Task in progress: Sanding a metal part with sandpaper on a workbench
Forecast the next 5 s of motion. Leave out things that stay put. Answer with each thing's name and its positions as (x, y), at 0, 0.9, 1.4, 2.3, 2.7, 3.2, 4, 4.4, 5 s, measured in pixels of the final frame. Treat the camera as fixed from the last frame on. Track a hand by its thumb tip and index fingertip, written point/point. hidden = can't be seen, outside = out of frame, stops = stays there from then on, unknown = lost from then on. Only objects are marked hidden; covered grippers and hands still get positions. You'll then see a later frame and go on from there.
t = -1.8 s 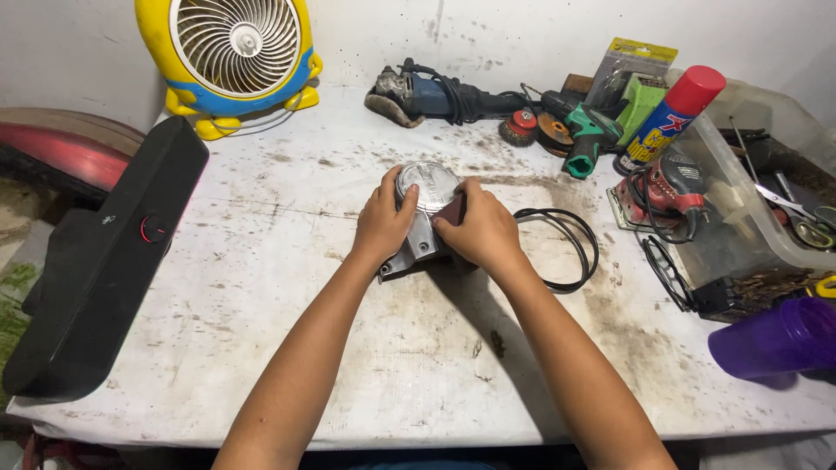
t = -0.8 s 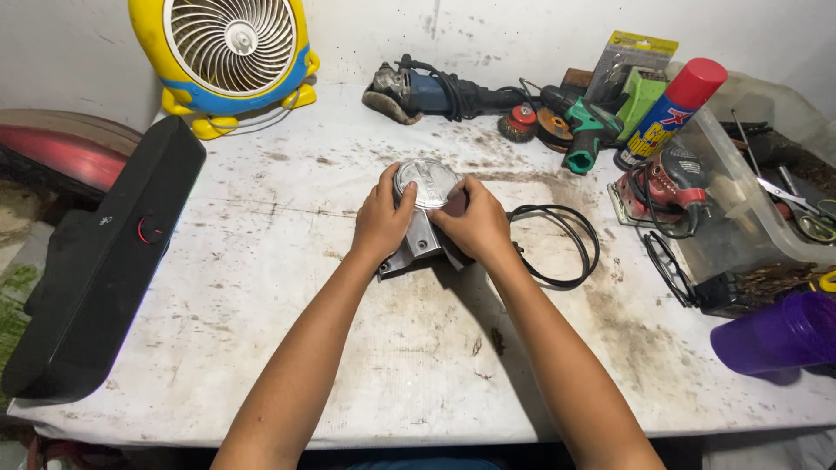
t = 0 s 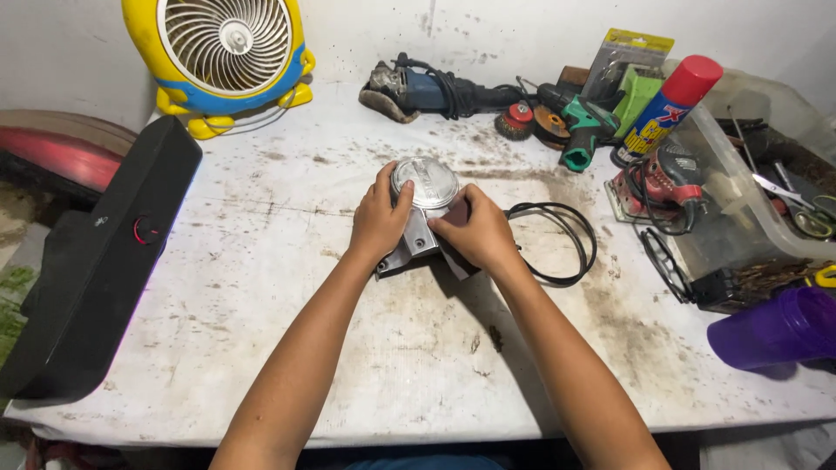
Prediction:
dark red sandpaper sheet: (456, 217) (448, 207) (449, 209) (450, 211) (446, 205) (449, 208) (466, 225) (462, 246) (445, 214)
right hand: (430, 225)/(454, 210) (425, 213)/(446, 196) (426, 218)/(448, 199) (427, 216)/(448, 198) (423, 213)/(444, 196) (422, 209)/(445, 197) (450, 225)/(461, 221) (459, 286)/(444, 230) (457, 250)/(430, 218)

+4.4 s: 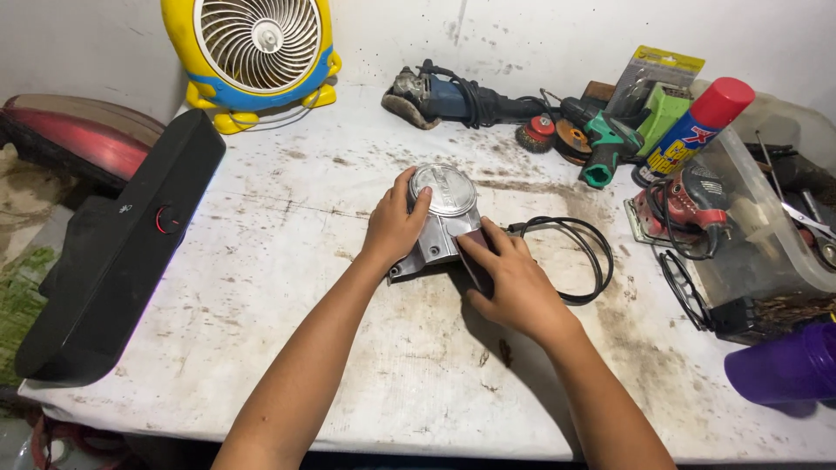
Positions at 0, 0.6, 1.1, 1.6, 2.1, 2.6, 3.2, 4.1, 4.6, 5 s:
dark red sandpaper sheet: (477, 256) (461, 223) (466, 210) (468, 216) (468, 206) (471, 213) (466, 207) (483, 232) (484, 246) (498, 262)
left hand: (428, 190)/(415, 170) (428, 192)/(414, 171) (428, 191)/(414, 170) (429, 192)/(415, 171) (430, 191)/(415, 171) (429, 191)/(415, 170) (427, 189)/(412, 170) (470, 223)/(467, 206) (473, 243)/(473, 223) (487, 261)/(493, 238)
right hand: (471, 296)/(459, 239) (471, 260)/(445, 225) (463, 255)/(446, 227) (461, 260)/(450, 236) (462, 254)/(444, 226) (466, 261)/(446, 232) (457, 250)/(443, 225) (495, 243)/(492, 212) (501, 255)/(501, 222) (482, 250)/(486, 242)

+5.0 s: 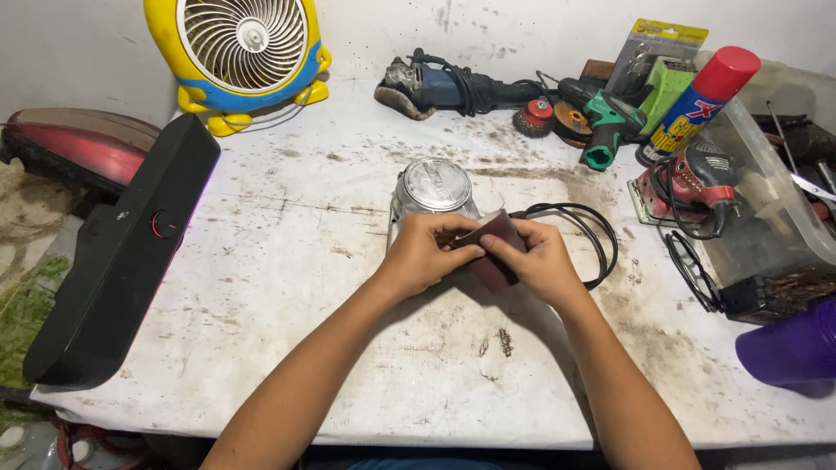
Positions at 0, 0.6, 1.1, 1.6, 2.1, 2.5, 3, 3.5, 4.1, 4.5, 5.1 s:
dark red sandpaper sheet: (494, 251) (497, 263) (497, 261) (458, 220) (453, 222) (455, 223) (457, 214) stops
left hand: (482, 251)/(487, 227) (481, 251)/(475, 206) (479, 253)/(485, 212) (438, 215)/(443, 182) (417, 201)/(416, 172) (420, 199)/(422, 174) (420, 197)/(425, 174) (430, 196)/(423, 180) stops
right hand: (477, 239)/(481, 231) (484, 251)/(485, 240) (483, 250)/(489, 234) (449, 261)/(441, 222) (453, 265)/(438, 224) (468, 259)/(442, 223) (468, 250)/(443, 219) (465, 245)/(438, 217) (471, 237)/(439, 219) stops

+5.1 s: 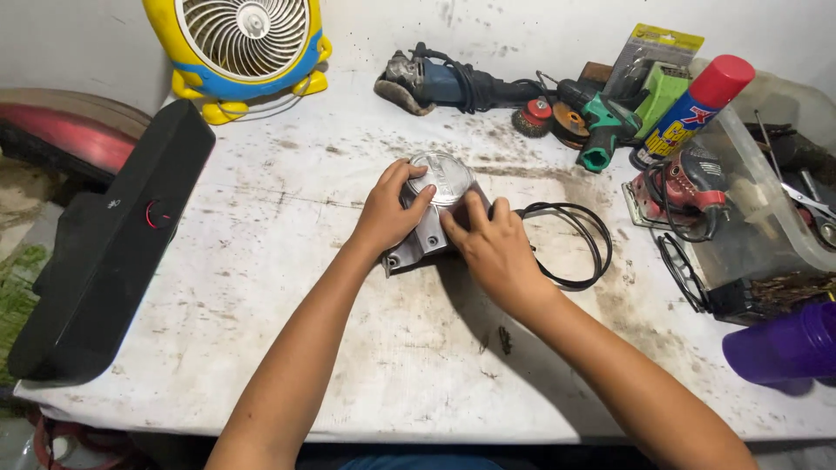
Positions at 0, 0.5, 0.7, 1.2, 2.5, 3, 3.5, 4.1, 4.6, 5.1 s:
dark red sandpaper sheet: (464, 210) (461, 202) (462, 206) (458, 198) (462, 204) (462, 201) (462, 204) (461, 202) (463, 212) (469, 232)
right hand: (474, 240)/(443, 217) (470, 228)/(443, 209) (469, 236)/(445, 220) (467, 227)/(442, 212) (473, 232)/(444, 215) (476, 230)/(443, 213) (477, 230)/(445, 213) (474, 229)/(443, 211) (485, 238)/(449, 221) (486, 274)/(453, 231)

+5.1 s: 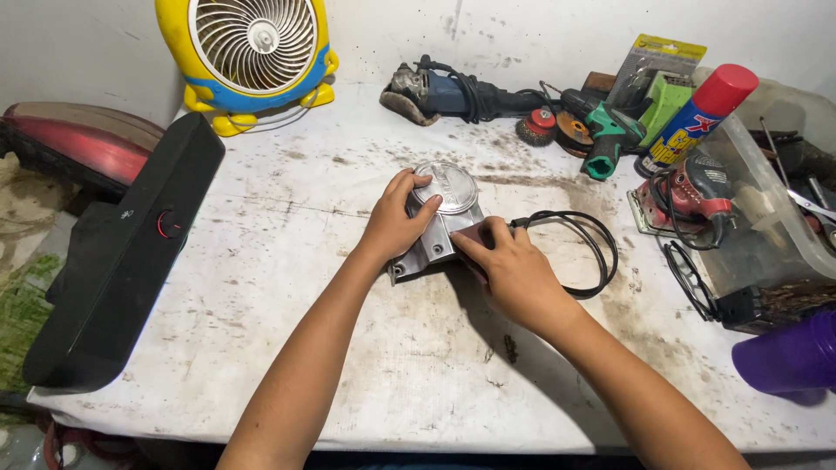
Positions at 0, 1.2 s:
right hand: (490, 282)/(457, 239) (467, 261)/(445, 221)

